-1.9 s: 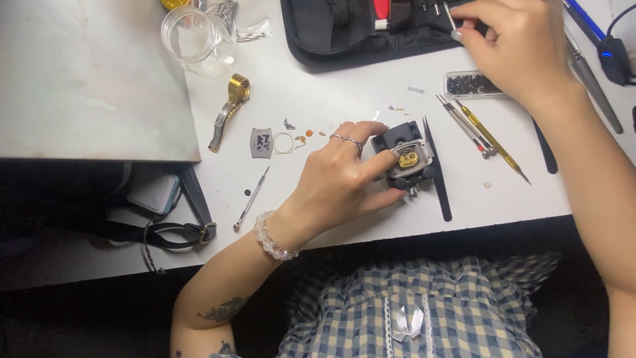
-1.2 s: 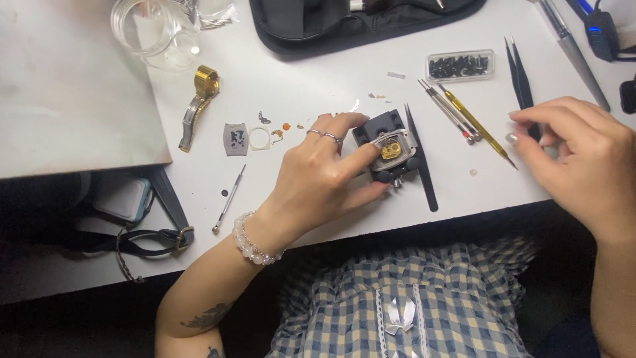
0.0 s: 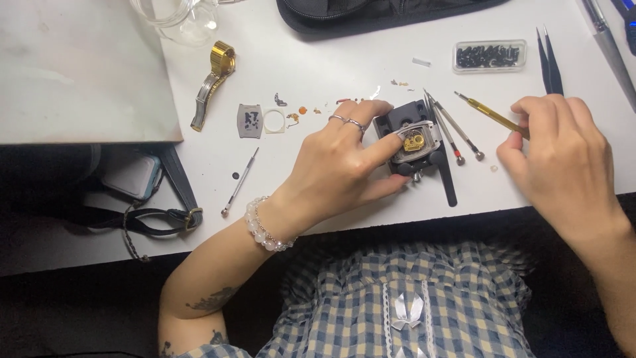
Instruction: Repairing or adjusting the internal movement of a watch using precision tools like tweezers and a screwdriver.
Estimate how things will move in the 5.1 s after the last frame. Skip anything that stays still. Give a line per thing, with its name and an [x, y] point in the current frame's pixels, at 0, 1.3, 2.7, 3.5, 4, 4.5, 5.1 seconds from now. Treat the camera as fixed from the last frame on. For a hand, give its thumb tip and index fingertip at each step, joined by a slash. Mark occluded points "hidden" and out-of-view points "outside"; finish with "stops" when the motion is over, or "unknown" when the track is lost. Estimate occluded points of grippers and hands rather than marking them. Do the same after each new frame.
gold spring bar tool: [507, 123] [532, 149] [500, 140] [500, 133] [494, 122] [493, 118] [495, 128]
right hand: [526, 134]/[522, 112] [537, 147]/[507, 144] [480, 139]/[482, 135] [484, 135]/[484, 127] [485, 128]/[478, 119] [484, 122]/[481, 122] [483, 130]/[483, 130]

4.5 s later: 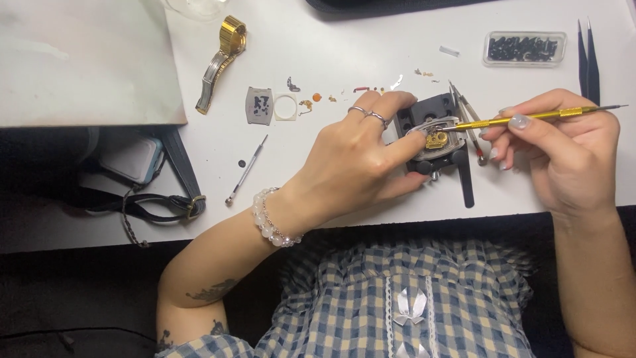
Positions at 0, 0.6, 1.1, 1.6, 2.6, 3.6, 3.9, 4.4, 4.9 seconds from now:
gold spring bar tool: [529, 117] [529, 129] [529, 150] [512, 202] [495, 195] [478, 197] stops
left hand: [426, 168]/[410, 142] [426, 167]/[411, 143] [426, 166]/[412, 143] [444, 174]/[419, 148] [445, 167]/[421, 145] [445, 170]/[419, 148] [443, 169]/[421, 147] [441, 171]/[420, 149] [441, 174]/[419, 152]
right hand: [511, 120]/[508, 120] [509, 129]/[508, 128] [507, 146]/[512, 140] [496, 186]/[503, 185] [484, 182]/[490, 179] [470, 191]/[478, 192] [479, 187]/[484, 189] [473, 189]/[480, 190] [471, 188]/[480, 193]

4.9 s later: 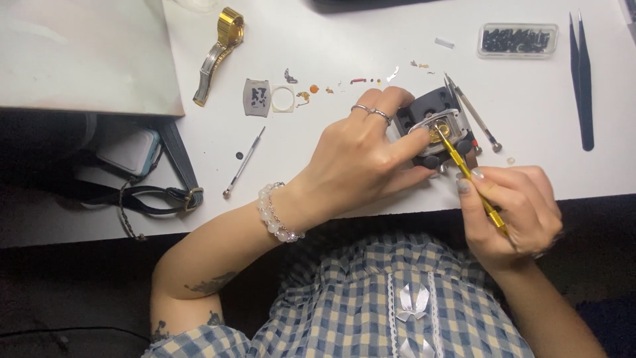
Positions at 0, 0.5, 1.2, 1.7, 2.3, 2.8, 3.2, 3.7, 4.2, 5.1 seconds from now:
gold spring bar tool: [476, 186] [471, 185] [474, 188] [485, 182] [472, 180] [488, 174] [483, 176] [467, 180] [466, 185] [486, 170]
left hand: [435, 163]/[414, 140] [436, 162]/[417, 140] [436, 165]/[421, 143] [431, 157]/[419, 138] [434, 152]/[419, 137] [426, 151]/[417, 140] [434, 152]/[418, 139] [437, 151]/[418, 140] stops
right hand: [465, 178]/[475, 182] [461, 181]/[471, 187] [464, 186]/[469, 188] [475, 177]/[480, 180] [462, 185]/[468, 185] [480, 171]/[483, 174] [475, 174]/[480, 176] [455, 184]/[465, 186] [450, 184]/[459, 187] [478, 168]/[480, 177]

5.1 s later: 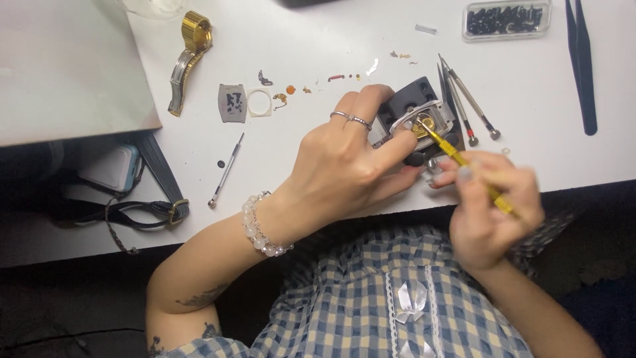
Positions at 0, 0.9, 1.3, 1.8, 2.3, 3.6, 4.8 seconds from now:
gold spring bar tool: [471, 173] [483, 173] [484, 172] [531, 133] [512, 104] [516, 114] [516, 114]
black tweezers: [582, 63] [582, 63] [582, 63] [582, 63] [582, 63] outside outside
open watch in black case holder: [419, 121] [420, 121] [422, 122] [426, 127] stops
left hand: [417, 148]/[395, 144] [428, 153]/[397, 141] [431, 157]/[407, 134] [427, 163]/[405, 139] [424, 165]/[408, 136] [416, 172]/[398, 148] [418, 167]/[400, 144]
right hand: [468, 166]/[471, 176] [472, 167]/[482, 170] [475, 166]/[483, 166] [521, 139]/[521, 132] [481, 163]/[505, 112] outside outside

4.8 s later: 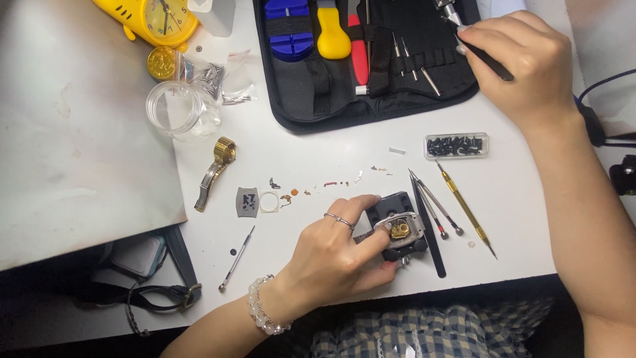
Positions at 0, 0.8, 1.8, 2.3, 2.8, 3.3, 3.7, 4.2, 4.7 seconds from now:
black tweezers: [477, 52] [479, 48] [488, 17] [493, 17] [498, 62] [447, 158] [435, 162] [450, 148] [461, 120]
left hand: [393, 253]/[378, 236] [393, 252]/[378, 237] [393, 252]/[376, 241] [393, 254]/[378, 240] [408, 266]/[378, 236] [352, 216]/[345, 189] [350, 212]/[344, 204] [365, 235]/[354, 230] [356, 213]/[354, 211]
right hand: [471, 35]/[463, 35] [470, 30]/[462, 34] [465, 17]/[469, 5] [469, 15]/[472, 3] [477, 72]/[461, 63] [427, 173]/[414, 160] [415, 179]/[403, 169] [442, 157]/[425, 147] [453, 126]/[437, 117]

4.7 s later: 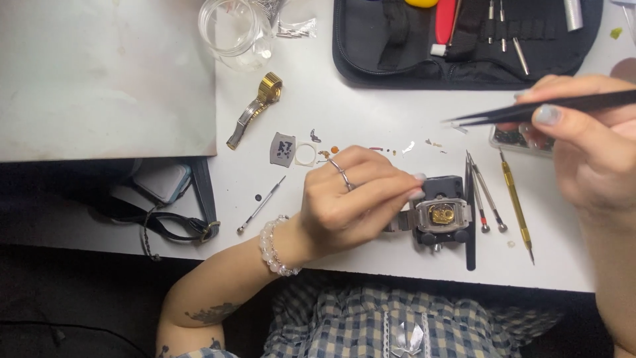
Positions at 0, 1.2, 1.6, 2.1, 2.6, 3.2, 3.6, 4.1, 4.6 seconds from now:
black tweezers: [552, 107] [547, 107] [546, 103] [527, 117] [541, 107] [532, 266] [523, 259] stops
left hand: [416, 186]/[414, 183] [420, 155]/[417, 156] [421, 156]/[415, 153] [382, 145]/[391, 147] [443, 270]/[426, 177] [443, 246]/[431, 172] [445, 242]/[432, 174] stops
right hand: [542, 113]/[523, 99] [490, 111]/[498, 97] [492, 107]/[502, 93] [478, 129]/[480, 120] [505, 117]/[498, 107] [504, 246]/[507, 239] [496, 240]/[499, 236] stops

